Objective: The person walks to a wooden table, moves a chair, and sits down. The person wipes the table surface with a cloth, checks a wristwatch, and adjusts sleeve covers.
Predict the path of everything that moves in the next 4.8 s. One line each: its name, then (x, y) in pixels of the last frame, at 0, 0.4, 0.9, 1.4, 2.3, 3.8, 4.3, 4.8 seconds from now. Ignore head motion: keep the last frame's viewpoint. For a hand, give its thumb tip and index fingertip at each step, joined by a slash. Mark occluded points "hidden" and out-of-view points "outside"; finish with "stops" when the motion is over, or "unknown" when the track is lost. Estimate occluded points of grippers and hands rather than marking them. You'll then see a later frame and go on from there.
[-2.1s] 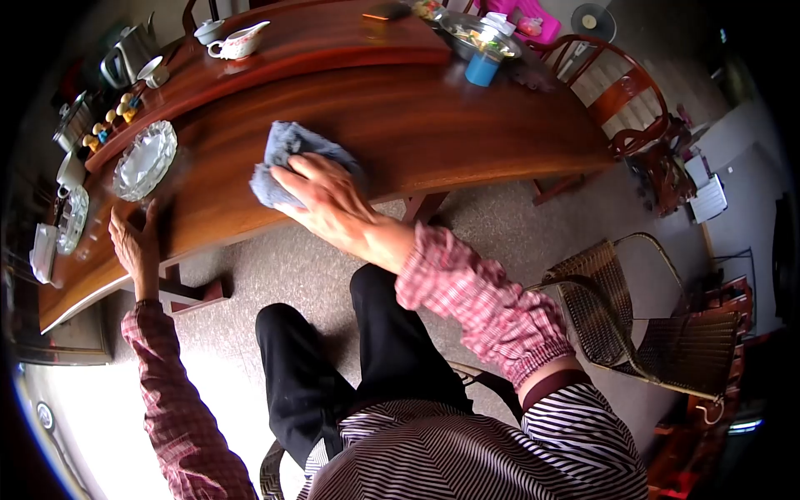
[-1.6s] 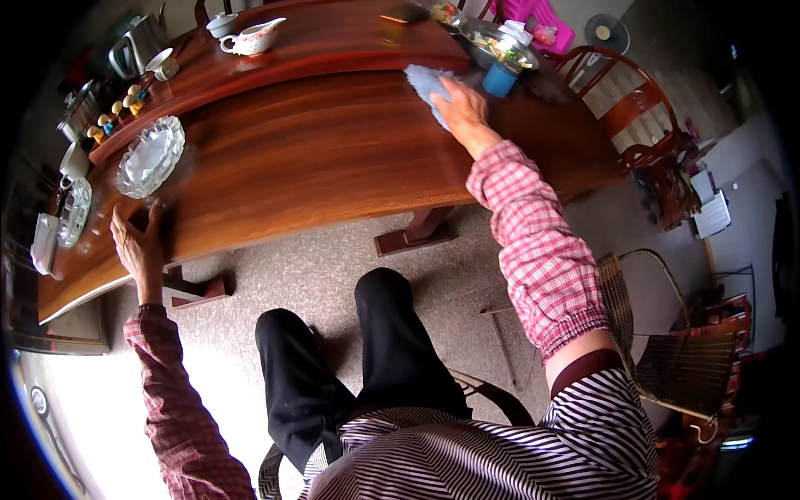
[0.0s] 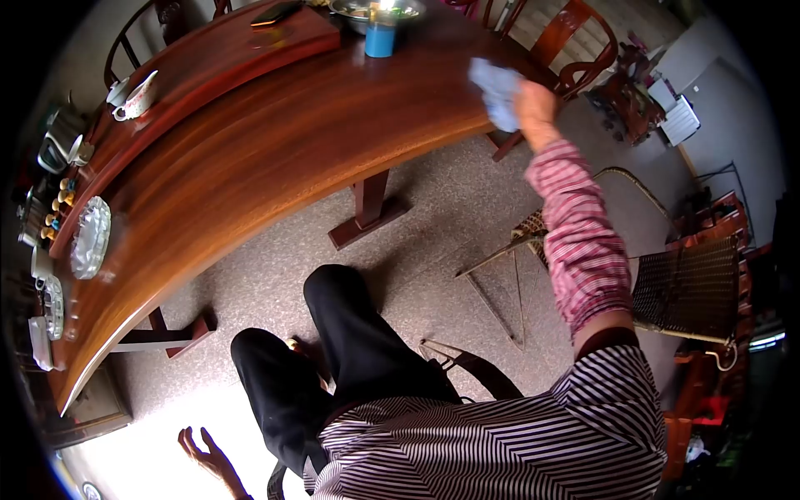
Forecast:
blue-gray cleaning cloth: (498, 91) (578, 125) (283, 164) (115, 288) (159, 230) (136, 223) (207, 386) (222, 382)
left hand: (197, 431)/(187, 429) (215, 436)/(204, 431) (234, 453)/(219, 451) (261, 464)/(241, 456) (274, 468)/(259, 461) (198, 397)/(134, 351) (185, 406)/(184, 384) (236, 401)/(240, 387)
right hand: (513, 95)/(517, 93) (584, 89)/(592, 82) (254, 183)/(240, 160) (99, 282)/(93, 262) (168, 206)/(172, 170) (114, 121)/(103, 133) (172, 282)/(190, 294) (245, 381)/(277, 378)

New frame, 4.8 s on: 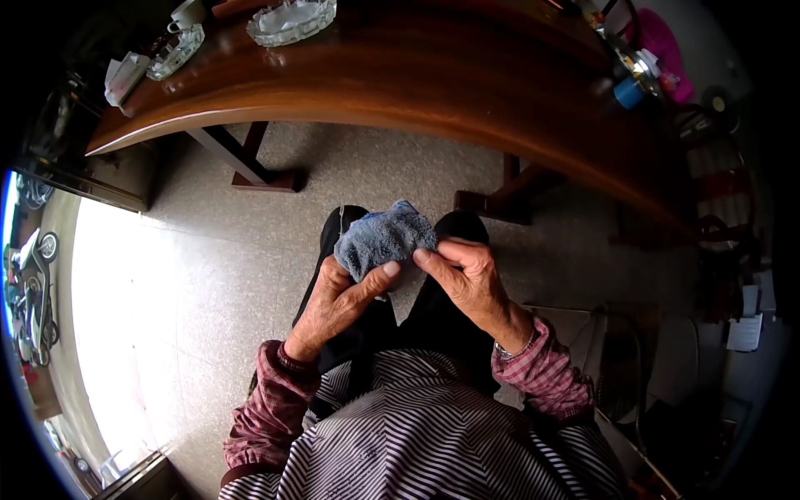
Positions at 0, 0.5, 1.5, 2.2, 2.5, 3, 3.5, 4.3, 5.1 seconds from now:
blue-gray cleaning cloth: (384, 239) (399, 237) (429, 249) (417, 235) (438, 243) (437, 235) (453, 254) (612, 148) (231, 210)
left hand: (392, 268)/(398, 257) (347, 230)/(355, 225) (421, 282)/(419, 211) (432, 237)/(434, 194) (429, 208)/(431, 171) (424, 202)/(411, 170) (417, 220)/(414, 208) (290, 244)/(295, 245) (299, 318)/(300, 317)

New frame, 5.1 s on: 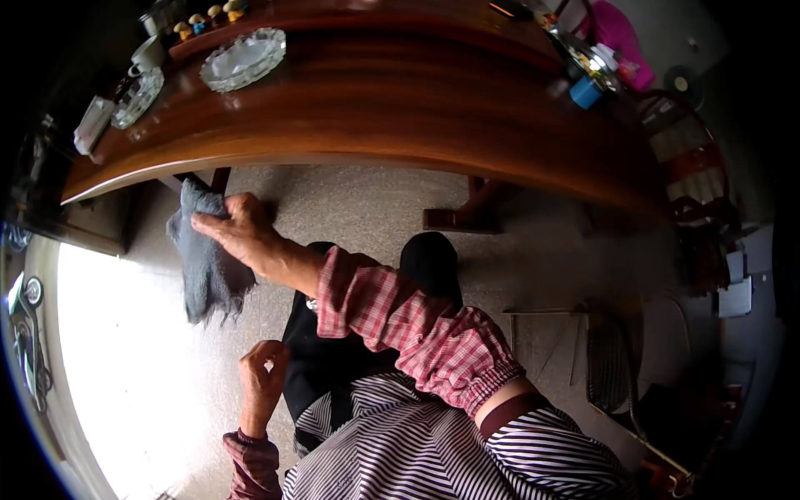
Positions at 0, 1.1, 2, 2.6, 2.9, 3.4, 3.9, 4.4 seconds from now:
blue-gray cleaning cloth: (210, 254) (423, 68) (284, 96) (321, 89) (323, 89) (317, 93) (312, 91) (187, 133)
left hand: (283, 351)/(284, 350) (293, 366)/(289, 364) (283, 359)/(278, 356) (286, 355)/(282, 350) (287, 353)/(282, 349) (287, 352)/(282, 347) (290, 355)/(285, 352) (306, 371)/(303, 365)
right hand: (203, 210)/(210, 220) (385, 80)/(400, 69) (303, 115)/(305, 98) (316, 108)/(321, 89) (312, 110)/(318, 91) (310, 113)/(318, 91) (313, 115)/(316, 96) (178, 169)/(176, 153)

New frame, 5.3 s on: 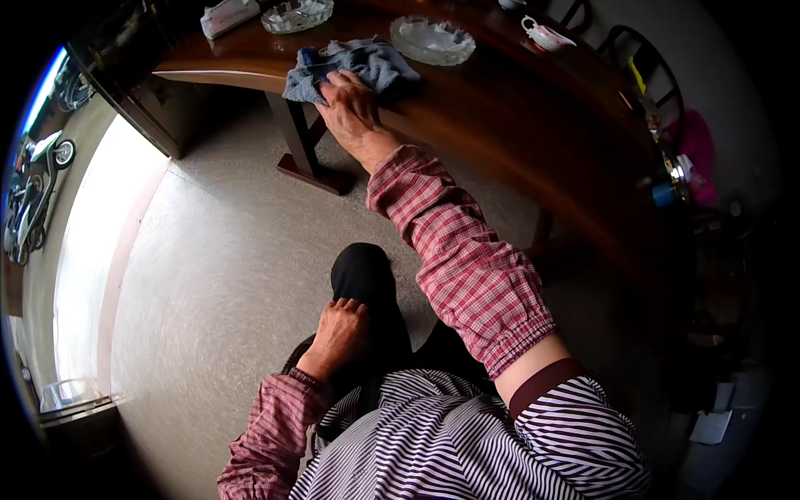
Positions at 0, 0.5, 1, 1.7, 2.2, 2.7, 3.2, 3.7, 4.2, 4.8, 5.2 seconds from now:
blue-gray cleaning cloth: (350, 69) (421, 106) (501, 137) (496, 113) (485, 108) (500, 140) stops
left hand: (364, 323)/(360, 318) (472, 350)/(478, 336) (494, 358)/(518, 336) (563, 398)/(568, 380) (492, 469)/(533, 434) (507, 375)/(507, 366) (480, 409)/(477, 406) (433, 322)/(435, 316) (348, 189)/(349, 198) (296, 250)/(295, 250) (296, 259)/(294, 255)
right hand: (316, 104)/(323, 94) (370, 115)/(379, 109) (477, 110)/(486, 110) (482, 104)/(491, 105) (491, 94)/(506, 89) (500, 64)/(502, 75) (584, 70)/(559, 61) (540, 81)/(523, 78) (353, 325)/(345, 322) (286, 432)/(271, 414) (284, 444)/(265, 419)

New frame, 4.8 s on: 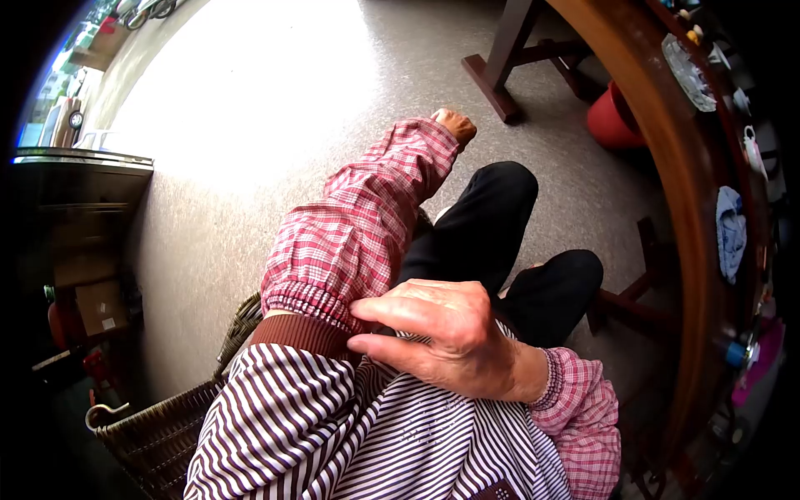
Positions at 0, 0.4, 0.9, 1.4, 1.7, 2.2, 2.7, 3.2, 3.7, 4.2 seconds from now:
left hand: (454, 139)/(452, 138) (445, 146)/(445, 142) (449, 150)/(441, 148) (449, 151)/(442, 147) (444, 134)/(439, 133) (338, 25)/(335, 34) (325, 7)/(334, 13) outside (423, 74)/(421, 72) (467, 236)/(471, 222)
right hand: (364, 345)/(365, 311) (350, 361)/(353, 314) (374, 311)/(361, 280) (293, 281)/(305, 279) (289, 437)/(273, 416) (327, 348)/(320, 327) (316, 335)/(319, 329) (361, 375)/(364, 370) (605, 292)/(617, 254) (733, 231)/(734, 233)

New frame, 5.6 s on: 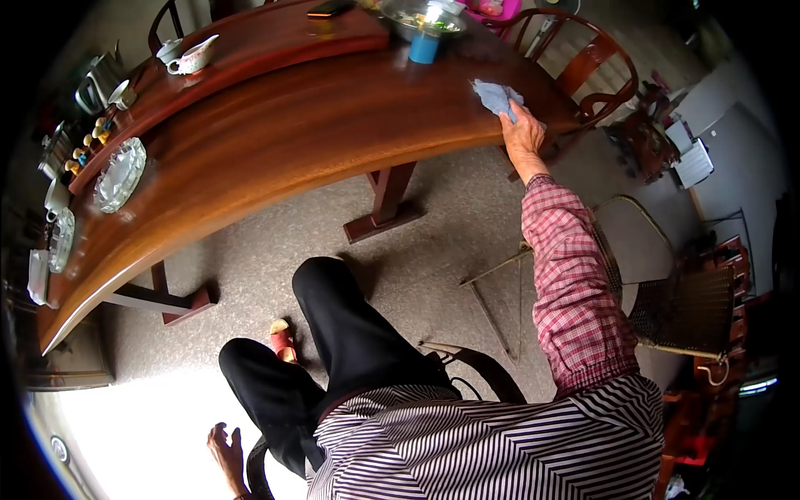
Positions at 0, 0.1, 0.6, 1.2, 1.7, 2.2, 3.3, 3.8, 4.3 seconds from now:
blue-gray cleaning cloth: (502, 102) (499, 99) (392, 109) (524, 89) (562, 100) (537, 128) (193, 149) (189, 194) (185, 180)
left hand: (236, 434)/(225, 428) (218, 413)/(205, 406) (200, 171)/(191, 155) (197, 166)/(193, 159) (203, 161)/(194, 154) (208, 158)/(196, 158) (224, 378)/(205, 364) (235, 374)/(220, 362) unknown
right hand: (501, 115)/(510, 99) (496, 111)/(505, 95) (388, 129)/(389, 111) (530, 100)/(537, 90) (562, 111)/(571, 105) (537, 129)/(545, 123) (214, 166)/(197, 145) (189, 224)/(177, 204) (185, 194)/(176, 176)

